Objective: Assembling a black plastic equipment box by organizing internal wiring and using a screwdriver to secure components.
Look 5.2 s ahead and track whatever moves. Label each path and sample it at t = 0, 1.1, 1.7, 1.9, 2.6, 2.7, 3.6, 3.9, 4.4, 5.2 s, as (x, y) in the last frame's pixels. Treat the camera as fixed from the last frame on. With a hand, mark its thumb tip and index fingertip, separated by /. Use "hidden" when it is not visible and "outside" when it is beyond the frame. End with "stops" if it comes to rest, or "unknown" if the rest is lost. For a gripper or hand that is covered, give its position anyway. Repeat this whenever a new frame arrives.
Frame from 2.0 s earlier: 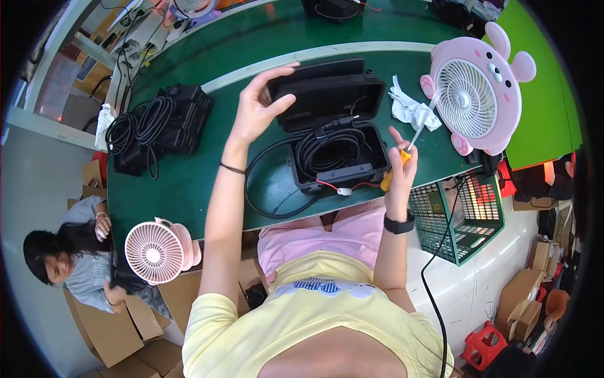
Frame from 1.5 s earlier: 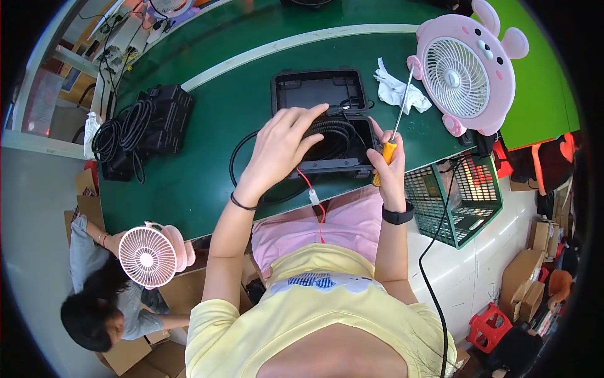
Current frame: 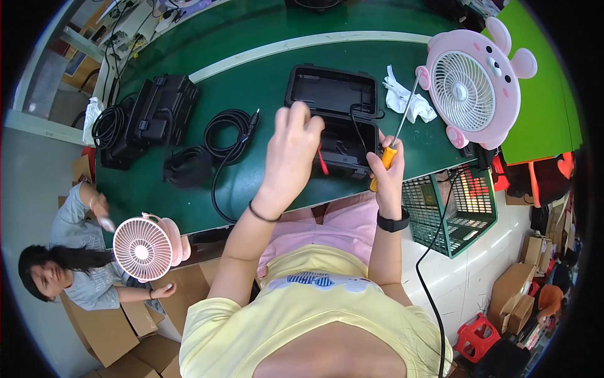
yellow-handled screwdriver: (392, 148) (408, 127) (397, 109) (395, 113) (387, 126) (389, 128) (376, 131) (381, 120) (369, 95) (372, 106)
black plastic equipment box: (335, 123) (323, 125) (317, 117) (320, 120) (316, 121) (315, 121) (316, 118) (317, 118) (313, 96) (311, 108)
left hand: (314, 133)/(317, 128) (332, 176)/(335, 143) (299, 164)/(298, 140) (298, 152)/(282, 133) (298, 139)/(279, 115) (297, 139)/(278, 117) (299, 138)/(281, 125) (292, 128)/(281, 122) (287, 98)/(262, 70) (285, 120)/(250, 92)
right hand: (366, 154)/(384, 142) (370, 132)/(397, 122) (370, 111)/(390, 105) (369, 116)/(388, 110) (366, 123)/(380, 125) (366, 124)/(379, 127) (351, 133)/(360, 123) (357, 121)/(371, 109) (351, 91)/(359, 86) (347, 107)/(362, 97)

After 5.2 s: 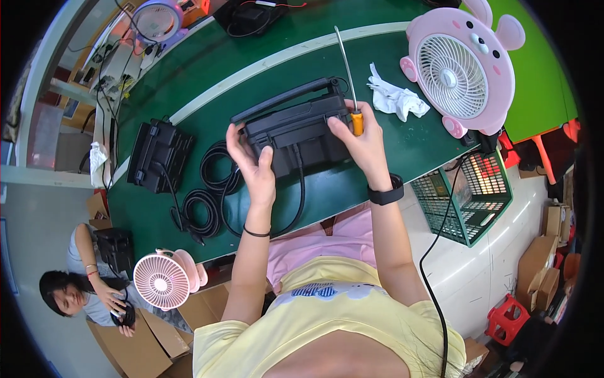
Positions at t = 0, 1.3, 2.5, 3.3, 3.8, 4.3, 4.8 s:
yellow-handled screwdriver: (357, 113) (335, 163) (328, 173) (327, 178) (391, 156) (356, 134) (354, 134)
black plastic equipment box: (294, 128) (279, 102) (279, 103) (278, 101) (282, 131) (296, 178) (261, 135)
left hand: (270, 146)/(233, 123) (265, 116)/(229, 106) (270, 122)/(229, 113) (271, 123)/(229, 113) (263, 160)/(227, 131) (280, 218)/(235, 183) (263, 163)/(214, 161)
right hand: (329, 120)/(345, 105) (341, 172)/(334, 150) (335, 184)/(327, 163) (330, 191)/(319, 180) (374, 161)/(367, 149) (348, 138)/(343, 136) (344, 135)/(340, 130)

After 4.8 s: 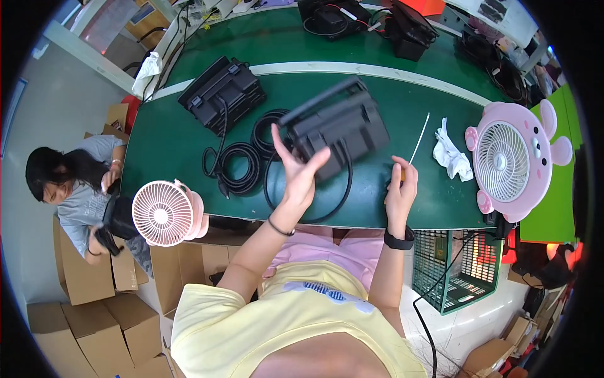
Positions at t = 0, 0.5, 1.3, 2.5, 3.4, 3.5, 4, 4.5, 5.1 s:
yellow-handled screwdriver: (407, 168) (406, 174) (399, 172) (405, 173) (411, 187) (412, 188) (408, 198) (409, 187) (403, 190)
black plastic equipment box: (335, 128) (255, 73) (206, 83) stops
black plastic equipment box: (332, 16) (332, 16) (332, 16) (337, 65) (365, 153) (367, 154) (366, 157) (364, 153) (360, 151)
coiled black cable: (327, 21) (327, 21) (327, 21) (338, 62) (375, 168) (377, 166) (263, 81) (267, 114) (267, 114)
left hand: (328, 152)/(276, 127) (258, 80)/(219, 103) (307, 48)/(292, 26) (331, 90)/(329, 68) (362, 175)/(376, 151) (366, 165)/(380, 141) (276, 102)/(276, 78) (331, 203)/(350, 203) (353, 179)/(364, 172)
right hand: (399, 165)/(396, 159) (395, 171)/(393, 168) (388, 172)/(388, 167) (396, 173)/(394, 163) (398, 191)/(405, 176) (398, 191)/(405, 176) (394, 203)/(405, 183) (396, 185)/(404, 172) (388, 194)/(397, 175)

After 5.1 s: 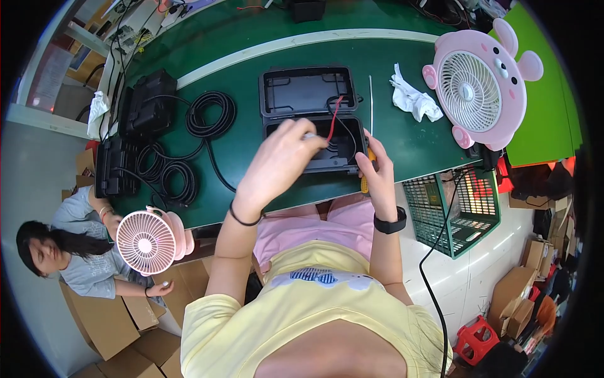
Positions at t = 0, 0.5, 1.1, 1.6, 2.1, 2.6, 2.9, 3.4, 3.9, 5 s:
yellow-handled screwdriver: (371, 146) (393, 114) (385, 104) (384, 113) (378, 113) (365, 119) (365, 118) (373, 128) (370, 116) (367, 101)
black plastic equipment box: (311, 120) (315, 133) (307, 125) (307, 129) (305, 123) (304, 120) (305, 119) (306, 116) stops
left hand: (314, 150)/(323, 140) (336, 183)/(342, 154) (341, 177)/(343, 149) (297, 180)/(297, 162) (300, 163)/(290, 142) (292, 148)/(264, 134) (293, 143)/(269, 119) (292, 139)/(269, 128) (291, 138)/(270, 122) (286, 129)/(268, 114)
right hand: (356, 155)/(361, 133) (375, 107)/(374, 97) (363, 110)/(358, 93) (367, 113)/(359, 98) (362, 114)/(358, 96) (331, 150)/(353, 107) (333, 147)/(353, 108) (336, 142)/(357, 124) (346, 127)/(348, 110) (341, 100)/(350, 99)

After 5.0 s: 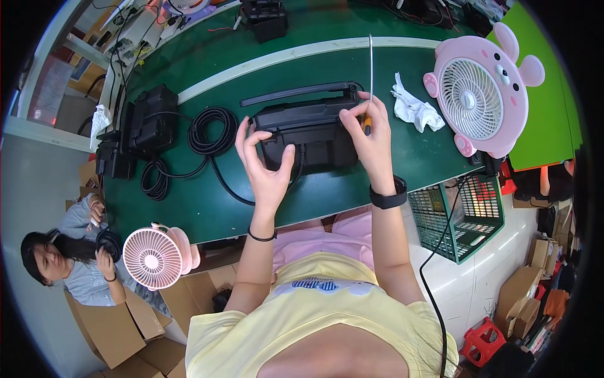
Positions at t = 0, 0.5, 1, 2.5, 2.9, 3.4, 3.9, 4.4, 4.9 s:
yellow-handled screwdriver: (369, 115) (366, 126) (363, 118) (349, 171) (346, 167) (341, 169) (341, 179) (330, 180) (379, 192)
black plastic equipment box: (305, 129) (306, 128) (304, 125) (287, 116) (286, 115) (287, 114) (286, 115) (287, 115) (281, 137)
left hand: (288, 146)/(269, 132) (266, 135)/(252, 109) (275, 132)/(250, 109) (262, 128)/(239, 125) (268, 133)/(240, 122) (269, 135)/(241, 122) (272, 137)/(240, 124) (273, 139)/(240, 126) (267, 168)/(230, 146)
right hand: (343, 115)/(352, 114) (342, 132)/(354, 105) (343, 125)/(353, 95) (350, 178)/(344, 157) (349, 180)/(344, 158) (344, 181)/(339, 159) (344, 193)/(339, 167) (332, 197)/(330, 170) (366, 204)/(364, 177)

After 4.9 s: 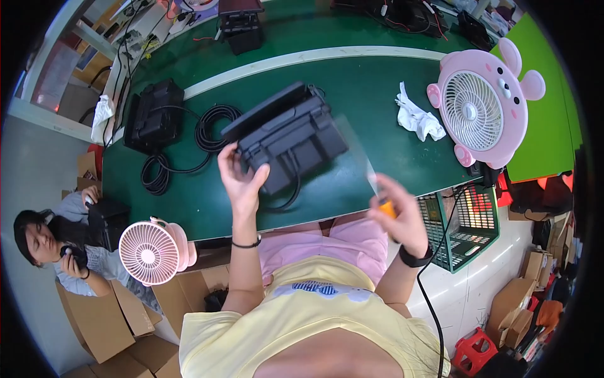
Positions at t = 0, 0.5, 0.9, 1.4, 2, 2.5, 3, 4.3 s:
yellow-handled screwdriver: (380, 197) (387, 157) (390, 154) (390, 156) (388, 161) (385, 161) (388, 161) (381, 167)
black plastic equipment box: (287, 137) (316, 178) (324, 124) (195, 88) (160, 115) stops
black plastic equipment box: (241, 26) (241, 26) (241, 26) (241, 26) (241, 26) (226, 16) (290, 45) (324, 131)
left hand: (271, 167)/(235, 143) (302, 222)/(263, 167) (319, 152)/(278, 118) (197, 91)/(163, 109) (145, 133)/(123, 146) (250, 39)/(243, 31) (312, 79)/(321, 60) (332, 167)/(334, 141)
right hand: (367, 208)/(367, 181) (371, 154)/(370, 149) (388, 135)/(381, 132) (381, 145)/(375, 143) (378, 152)/(372, 149) (375, 151)/(370, 149) (384, 148)/(376, 146) (356, 169)/(375, 163)

